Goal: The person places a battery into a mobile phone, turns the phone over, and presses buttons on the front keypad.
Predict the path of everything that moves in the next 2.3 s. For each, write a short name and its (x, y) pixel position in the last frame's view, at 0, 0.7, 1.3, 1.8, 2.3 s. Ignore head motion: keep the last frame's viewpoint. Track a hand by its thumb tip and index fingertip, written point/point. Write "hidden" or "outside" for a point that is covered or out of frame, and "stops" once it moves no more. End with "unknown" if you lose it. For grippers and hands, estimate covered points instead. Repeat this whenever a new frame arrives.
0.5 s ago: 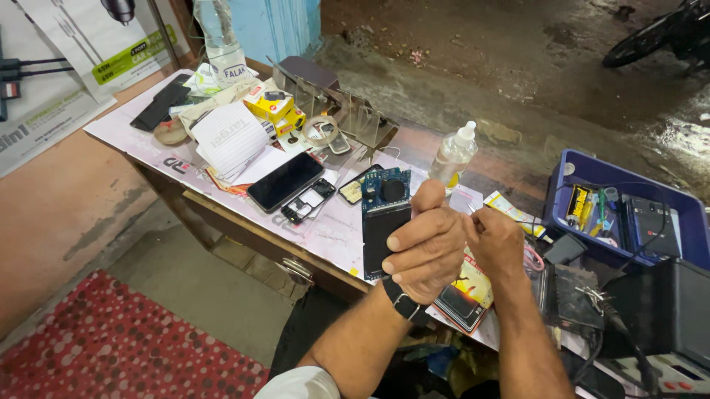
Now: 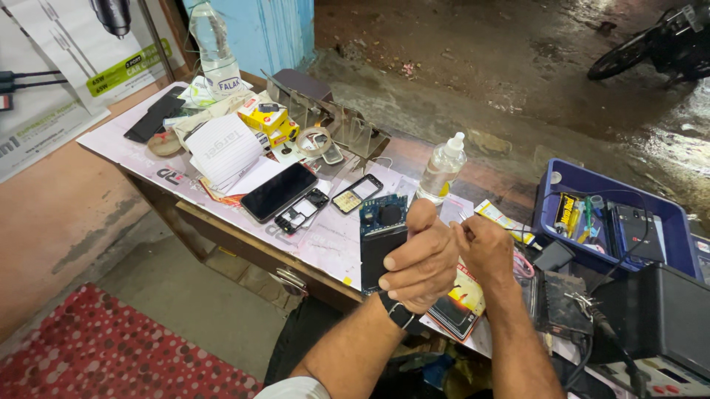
opened mobile phone with blue circuit board and black screen: (383, 242) (323, 199) (329, 200) (341, 208) (406, 145)
left hand: (418, 206)/(397, 247) (344, 162)/(342, 196) (350, 163)/(348, 198) (359, 180)/(359, 205) (419, 122)/(414, 145)
right hand: (452, 225)/(465, 231) (451, 226)/(465, 233) (452, 224)/(464, 232) (450, 223)/(461, 228) (503, 183)/(514, 128)

